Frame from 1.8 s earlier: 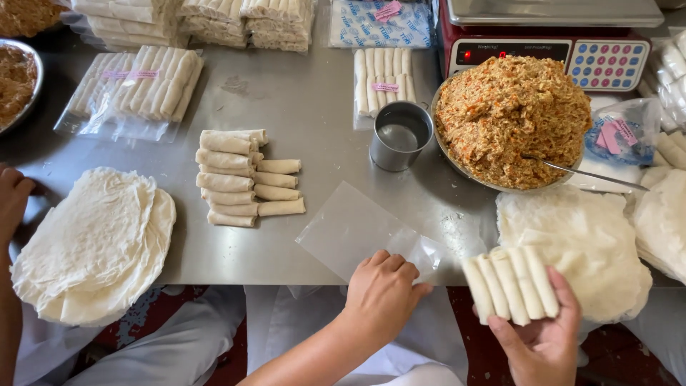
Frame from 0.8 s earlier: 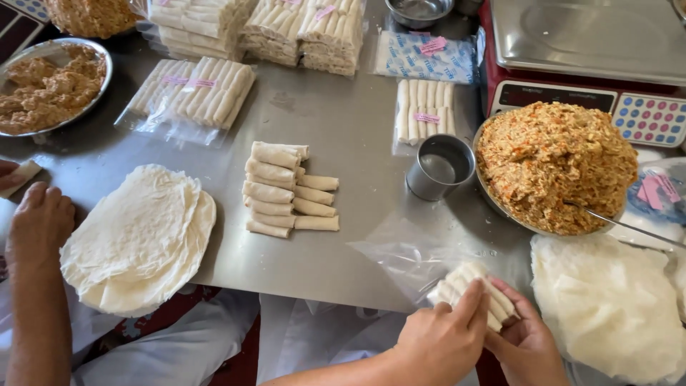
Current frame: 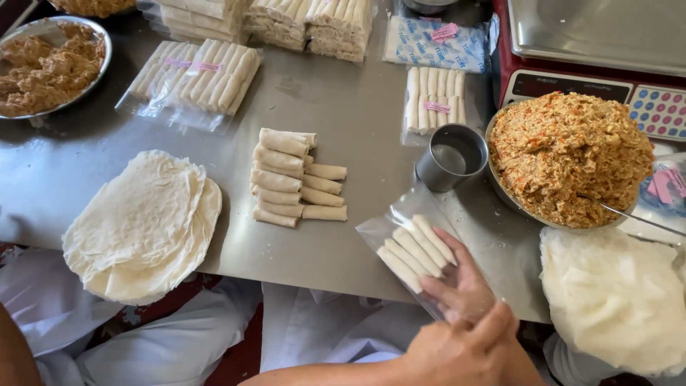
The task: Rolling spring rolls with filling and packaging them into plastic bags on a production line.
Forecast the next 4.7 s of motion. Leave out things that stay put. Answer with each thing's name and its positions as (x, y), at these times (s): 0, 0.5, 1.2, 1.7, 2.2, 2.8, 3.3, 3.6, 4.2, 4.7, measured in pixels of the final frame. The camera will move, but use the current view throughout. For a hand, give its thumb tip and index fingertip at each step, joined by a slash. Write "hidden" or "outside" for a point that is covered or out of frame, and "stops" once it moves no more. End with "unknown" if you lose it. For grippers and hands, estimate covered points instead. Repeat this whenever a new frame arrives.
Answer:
clear plastic bag: (420, 249) (411, 247) (415, 255) (415, 255) (415, 255) (415, 255) (415, 255) (407, 242) (411, 243) (394, 242)
bunch of spring rolls: (416, 252) (386, 228) (389, 231) (389, 231) (389, 231) (389, 231) (389, 231) (389, 231) (389, 231) (386, 221)
single spring roll: (326, 172) (326, 172) (326, 172) (337, 182) (359, 250) (475, 136) (502, 147) (553, 290) (432, 219) (419, 247)
left hand: (492, 340)/(499, 319) (403, 272)/(409, 251) (337, 246)/(350, 238) (319, 228)/(321, 199) (361, 245)/(364, 209) (394, 251)/(391, 221) (450, 293)/(436, 284) (453, 278)/(446, 284) (419, 298)/(404, 252) (407, 302)/(424, 245)
right hand: (429, 275)/(448, 230) (443, 274)/(443, 248) (350, 161)/(343, 146) (364, 187)/(361, 175) (379, 251)/(385, 203) (490, 152)/(487, 132) (514, 173)/(527, 159) (566, 322)/(572, 310) (471, 261)/(485, 257) (433, 297)/(439, 305)

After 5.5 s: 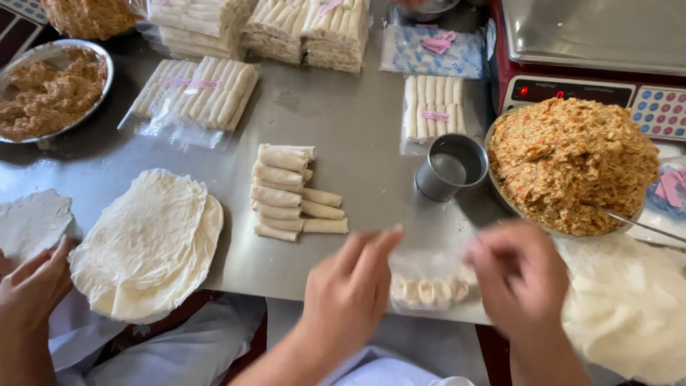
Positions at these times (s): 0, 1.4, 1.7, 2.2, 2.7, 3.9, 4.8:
bunch of spring rolls: hidden (312, 250) (309, 262) (333, 263) (303, 263) (265, 247) (258, 241)
left hand: (376, 260)/(397, 238) (303, 247)/(316, 242) (297, 251)/(309, 237) (326, 263)/(333, 234) (291, 245)/(304, 232) (256, 236)/(263, 216) (258, 233)/(260, 213)
right hand: (484, 252)/(495, 249) (334, 252)/(338, 254) (337, 219)/(334, 215) (346, 270)/(350, 248) (332, 212)/(329, 187) (296, 179)/(299, 159) (296, 226)/(274, 199)

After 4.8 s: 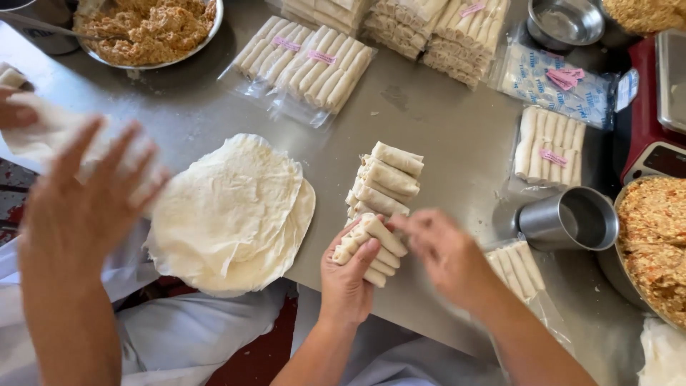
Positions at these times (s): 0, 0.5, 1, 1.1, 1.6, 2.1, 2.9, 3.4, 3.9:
clear plastic bag: (520, 292) (520, 292) (520, 292) (520, 292) (495, 287) (500, 290) (538, 320) (528, 302) (514, 295)
bunch of spring rolls: (370, 249) (385, 253) (614, 363) outside outside outside (566, 375) (556, 343) (534, 325)
left hand: (377, 242)/(373, 217) (387, 250)/(391, 233) (638, 373)/(614, 331) outside (526, 363)/(514, 369) (539, 364)/(574, 362) (559, 336)/(585, 319) (504, 284)/(531, 258) outside/(535, 328)
right hand: (411, 242)/(397, 208) (426, 258)/(424, 234) outside/(659, 332) outside outside outside outside/(573, 353) (552, 372)/(575, 327) (536, 364)/(548, 310)

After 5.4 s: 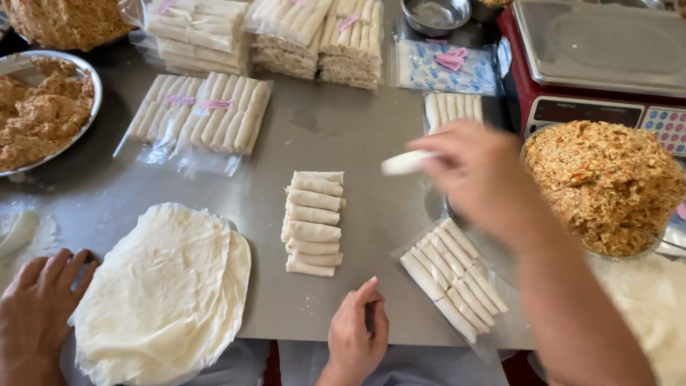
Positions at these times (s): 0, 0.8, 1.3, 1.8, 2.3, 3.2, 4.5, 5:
clear plastic bag: (456, 284) (471, 275) (505, 283) (475, 276) (477, 279) (495, 276) (488, 283) (490, 293)
bunch of spring rolls: (437, 261) (437, 261) (437, 261) (437, 261) (437, 261) (437, 261) (437, 261) (460, 268)
bunch of spring rolls: (472, 305) (472, 305) (472, 305) (475, 301) (478, 301) (478, 301) (494, 306) (488, 315)
single spring roll: (409, 162) (657, 274) (558, 315) (536, 304) (531, 278) (531, 278) (527, 286) (522, 283)
pink paper label: hidden hidden hidden hidden hidden (685, 200) (536, 303) (498, 300)
left hand: (375, 304)/(375, 281) (514, 327)/(521, 324) (559, 341)/(555, 346) (500, 316)/(518, 271) (531, 327)/(572, 287) (535, 329)/(535, 307) (525, 330)/(538, 310) (454, 288)/(473, 255)
right hand: (427, 167)/(412, 149) (642, 289)/(666, 285) (540, 328)/(553, 336) (516, 327)/(537, 302) (537, 326)/(538, 314) (678, 208)/(675, 218) (527, 346)/(499, 296) (556, 359)/(533, 305)

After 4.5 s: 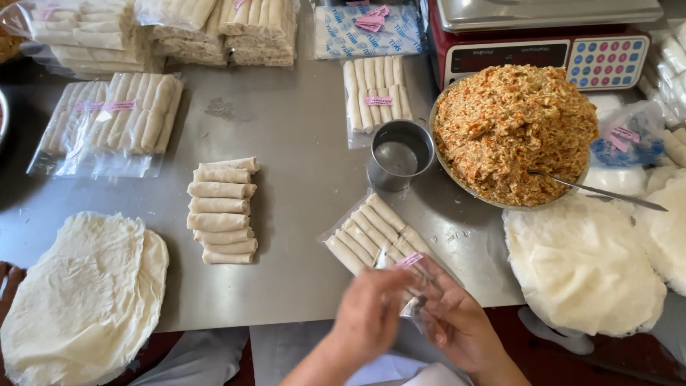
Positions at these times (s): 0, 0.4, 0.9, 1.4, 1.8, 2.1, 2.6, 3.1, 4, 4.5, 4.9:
clear plastic bag: (384, 247) (392, 256) (390, 268) (317, 232) (308, 87) (318, 93) stops
bunch of spring rolls: (362, 236) (371, 234) (368, 254) (305, 195) (301, 57) (318, 75) stops
bunch of spring rolls: (399, 268) (397, 277) (410, 291) (325, 257) (314, 103) (326, 112) (318, 113) stops
single spring roll: (418, 244) (420, 242) (427, 273) (359, 244) hidden hidden hidden hidden hidden hidden hidden
pink paper label: (408, 261) (399, 262) (409, 280) (328, 242) (320, 91) (320, 95) (322, 100) stops
left hand: (405, 289)/(411, 267) (360, 255)/(373, 221) (425, 377)/(430, 347) (298, 235)/(271, 189) (298, 85)/(273, 48) (330, 101)/(319, 76) (343, 195)/(345, 161) (348, 302)/(358, 268) (338, 237)/(342, 204) (229, 280)/(229, 258) (206, 257)/(211, 227)
right hand: (430, 303)/(417, 257) (452, 313)/(444, 262) (442, 316)/(412, 306) (340, 318)/(339, 314) (437, 321)/(423, 289) (493, 300)/(484, 276) (627, 184)/(618, 178) (685, 196)/outside (390, 250)/(389, 216) (258, 198)/(226, 174) (218, 187)/(199, 182)

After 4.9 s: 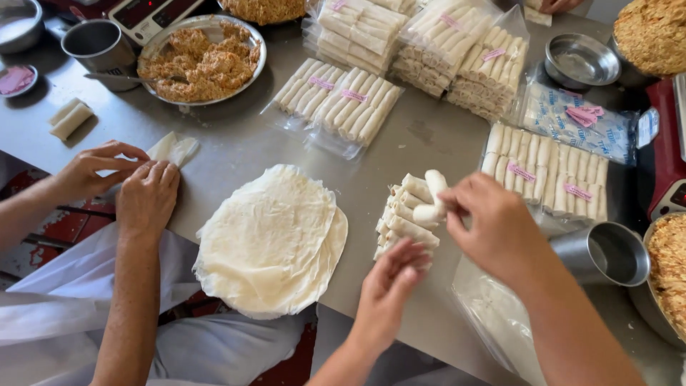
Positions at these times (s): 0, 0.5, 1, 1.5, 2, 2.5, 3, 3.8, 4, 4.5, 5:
bunch of spring rolls: (432, 198) (459, 277) (455, 288) (396, 278) (399, 270) (398, 271) (399, 269) (382, 268) (393, 272) (472, 312) outside
left hand: (411, 267)/(414, 241) (449, 284)/(432, 253) (456, 304)/(437, 263) (397, 259)/(402, 238) (408, 259)/(406, 236) (397, 256)/(397, 234) (401, 256)/(402, 236) (388, 261)/(383, 237) (395, 265)/(394, 241) (478, 304)/(481, 284) outside/(685, 349)
right hand: (452, 214)/(439, 202) (463, 301)/(482, 288) (447, 317)/(463, 280) (456, 190)/(446, 180) (437, 271)/(426, 251) (436, 198)/(438, 189) (427, 202)/(433, 196) (436, 224)/(436, 201) (443, 206)/(440, 196) (516, 328)/(506, 292) outside

